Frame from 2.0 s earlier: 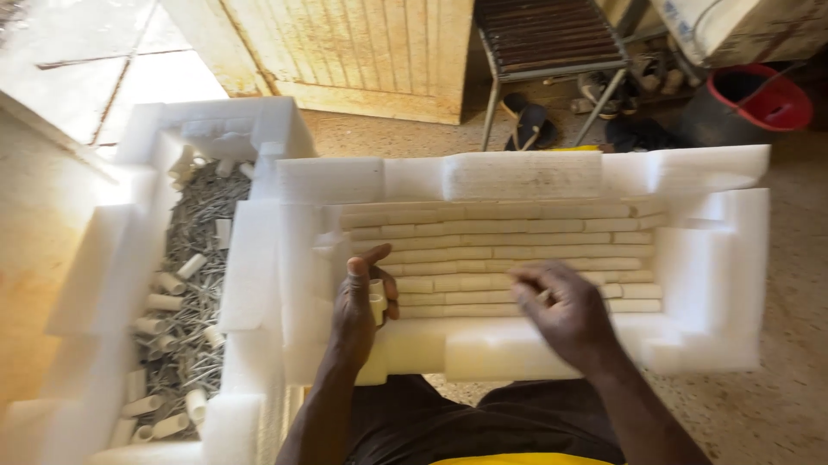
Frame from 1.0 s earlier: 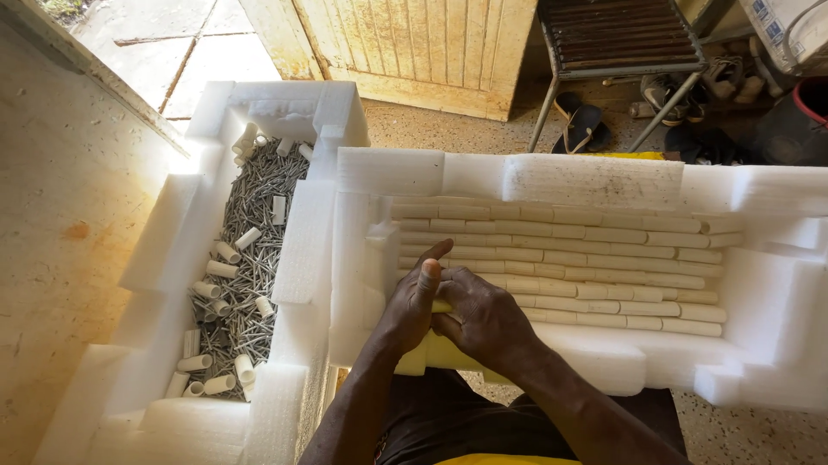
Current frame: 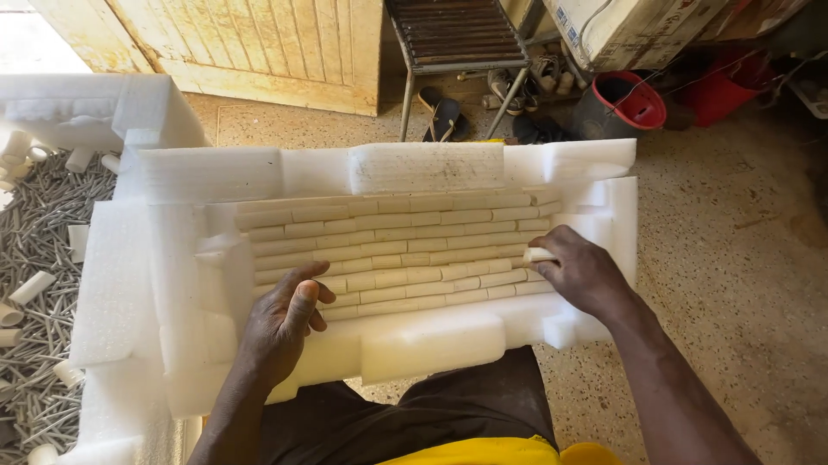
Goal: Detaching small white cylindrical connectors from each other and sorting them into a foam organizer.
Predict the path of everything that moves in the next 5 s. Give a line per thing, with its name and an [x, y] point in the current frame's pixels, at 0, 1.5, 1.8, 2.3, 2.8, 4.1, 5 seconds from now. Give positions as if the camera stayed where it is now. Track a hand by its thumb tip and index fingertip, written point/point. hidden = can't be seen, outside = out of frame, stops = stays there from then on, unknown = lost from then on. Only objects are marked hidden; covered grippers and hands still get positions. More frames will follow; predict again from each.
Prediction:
handful of white connectors: hidden hidden hidden hidden hidden [59, 378] outside
left hand: [308, 283]/[328, 269] [326, 288]/[326, 270] [332, 292]/[334, 277] [35, 408]/[56, 383] outside/[53, 430] [64, 393]/[75, 357] outside
right hand: [532, 264]/[532, 247] [549, 248]/[544, 243] [420, 306]/[415, 299] [404, 304]/[399, 294] [406, 280]/[402, 271] [402, 287]/[398, 280] [399, 287]/[393, 280]

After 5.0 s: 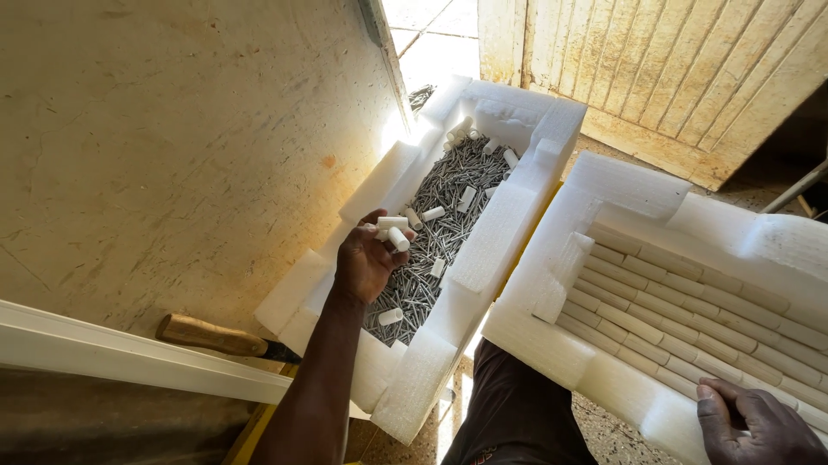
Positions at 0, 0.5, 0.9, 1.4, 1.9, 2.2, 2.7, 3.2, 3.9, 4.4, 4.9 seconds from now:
handful of white connectors: [395, 232] [394, 225] [414, 224] [415, 216] [417, 221] [416, 226] [400, 224] [543, 309] [575, 337] [547, 339] [547, 340]
white cylindrical connector: hidden hidden hidden hidden hidden hidden [417, 206] [574, 297] [601, 350] [591, 330] [603, 296]
left hand: [383, 230]/[386, 215] [409, 220]/[399, 219] [426, 224]/[407, 213] [421, 216]/[417, 208] [429, 226]/[412, 219] [415, 214]/[407, 212] [399, 210]/[398, 211] [544, 291]/[537, 291] [594, 338]/[582, 342] [561, 322]/[553, 328] [561, 319]/[552, 326]
right hand: [711, 391]/[704, 378] [709, 400]/[706, 380] [713, 394]/[707, 378] [713, 390]/[708, 378] [712, 389]/[709, 380] [711, 391]/[709, 383] [711, 394]/[704, 385] [702, 400]/[700, 390] [597, 358]/[593, 334] [608, 346]/[600, 326] [600, 300]/[597, 294]

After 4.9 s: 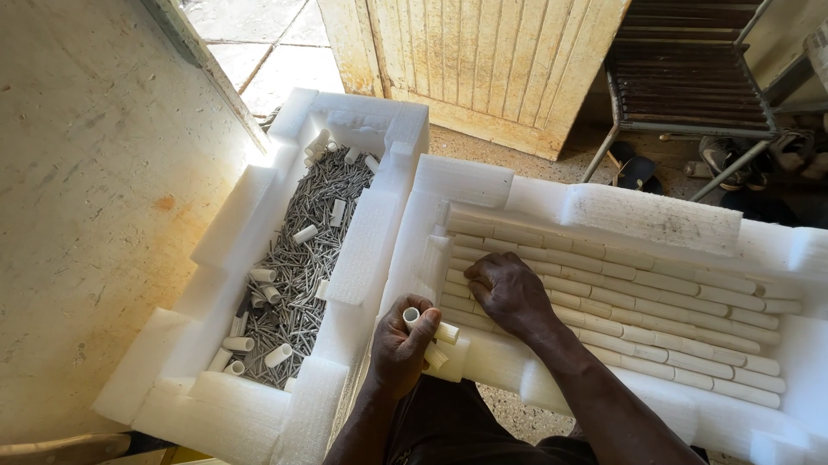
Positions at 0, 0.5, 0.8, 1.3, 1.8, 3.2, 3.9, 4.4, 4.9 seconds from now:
handful of white connectors: [428, 335] [425, 332] [425, 332] [425, 324] [412, 308] hidden hidden hidden hidden
white cylindrical connector: [446, 332] [449, 325] [503, 280] hidden hidden hidden hidden hidden hidden
white cylindrical connector: hidden hidden hidden [443, 345] [520, 291] hidden hidden hidden hidden
left hand: [435, 311]/[430, 319] [433, 305]/[434, 311] [432, 303]/[435, 309] [436, 297]/[434, 309] [423, 291]/[436, 306] [438, 309]/[457, 294] [428, 307]/[454, 314] [413, 308]/[447, 285] [456, 309]/[457, 296]
right hand: [469, 282]/[466, 277] [445, 324]/[440, 311] [494, 286]/[498, 276] [455, 328]/[456, 315] [516, 302]/[515, 288] [533, 297]/[526, 273] [489, 330]/[489, 312] [425, 365]/[430, 353] [593, 293]/[594, 286]

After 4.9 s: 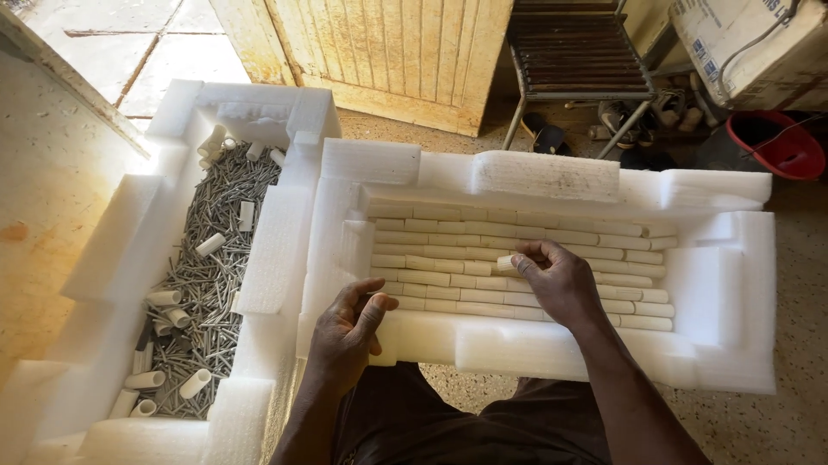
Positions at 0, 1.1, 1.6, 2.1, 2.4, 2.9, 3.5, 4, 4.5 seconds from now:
handful of white connectors: hidden hidden hidden [193, 297] [186, 305] [176, 291] [196, 290] [150, 267] [448, 313]
left hand: [382, 298]/[385, 283] [258, 332]/[267, 313] [171, 336]/[196, 325] [192, 297]/[190, 287] [184, 303]/[185, 295] [173, 294]/[167, 282] [174, 290]/[176, 305] [172, 256]/[155, 249] [467, 315]/[475, 302]
right hand: [515, 259]/[516, 253] [477, 299]/[474, 285] [474, 304]/[470, 290] [472, 304]/[467, 294] [471, 306]/[467, 296] [472, 307]/[467, 297] [470, 307]/[465, 295] [464, 311]/[459, 303] [477, 329]/[466, 300]

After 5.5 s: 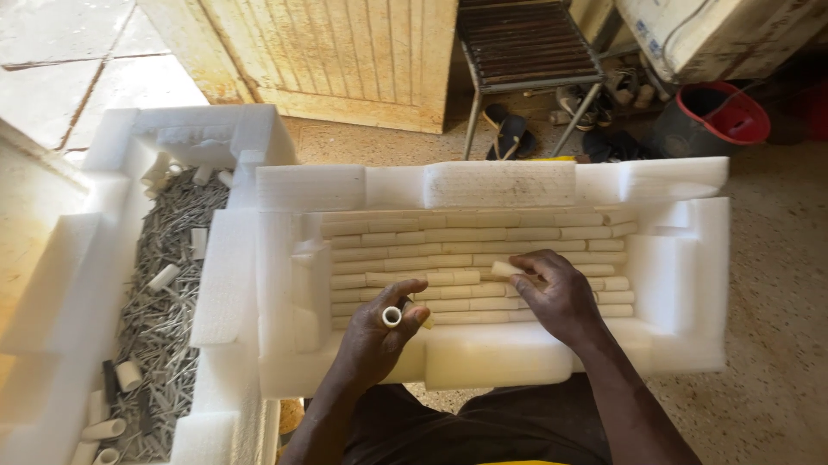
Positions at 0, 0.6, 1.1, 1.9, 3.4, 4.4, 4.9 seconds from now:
handful of white connectors: [395, 315] [398, 311] [394, 308] [423, 316] hidden hidden hidden
white cylindrical connector: hidden [430, 309] [520, 267] [521, 272] hidden hidden hidden
left hand: [423, 309]/[425, 288] [427, 307]/[428, 290] [427, 306]/[426, 293] [419, 326]/[424, 315] [371, 286]/[411, 272] [409, 298]/[423, 279] [419, 294]/[422, 274]
right hand: [513, 278]/[510, 260] [462, 317]/[460, 292] [519, 280]/[520, 260] [418, 332]/[418, 300] [402, 363]/[400, 329] [593, 275]/[581, 259] [558, 285]/[531, 267]

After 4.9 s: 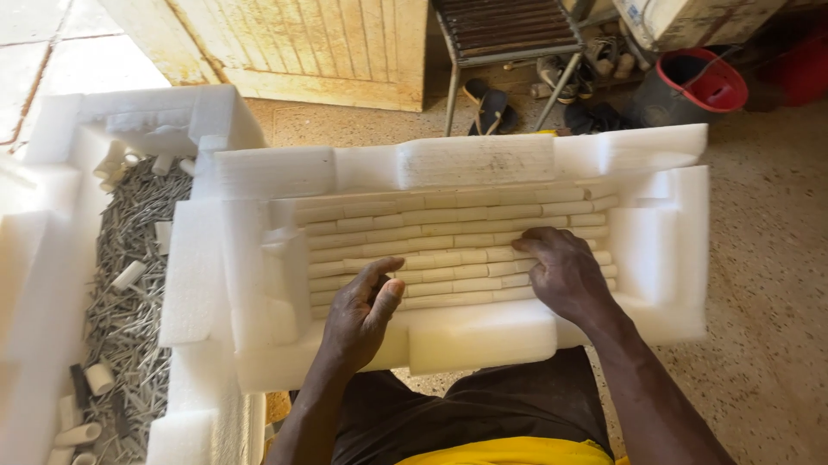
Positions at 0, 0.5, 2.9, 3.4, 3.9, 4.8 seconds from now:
handful of white connectors: hidden hidden hidden hidden [123, 167] [51, 230]
left hand: [397, 282]/[400, 261] [397, 303]/[397, 278] [141, 167]/[109, 137] [151, 137]/[121, 136] [139, 180]/[113, 162] [27, 226]/[49, 195]
right hand: [540, 265]/[513, 247] [435, 315]/[422, 303] unknown

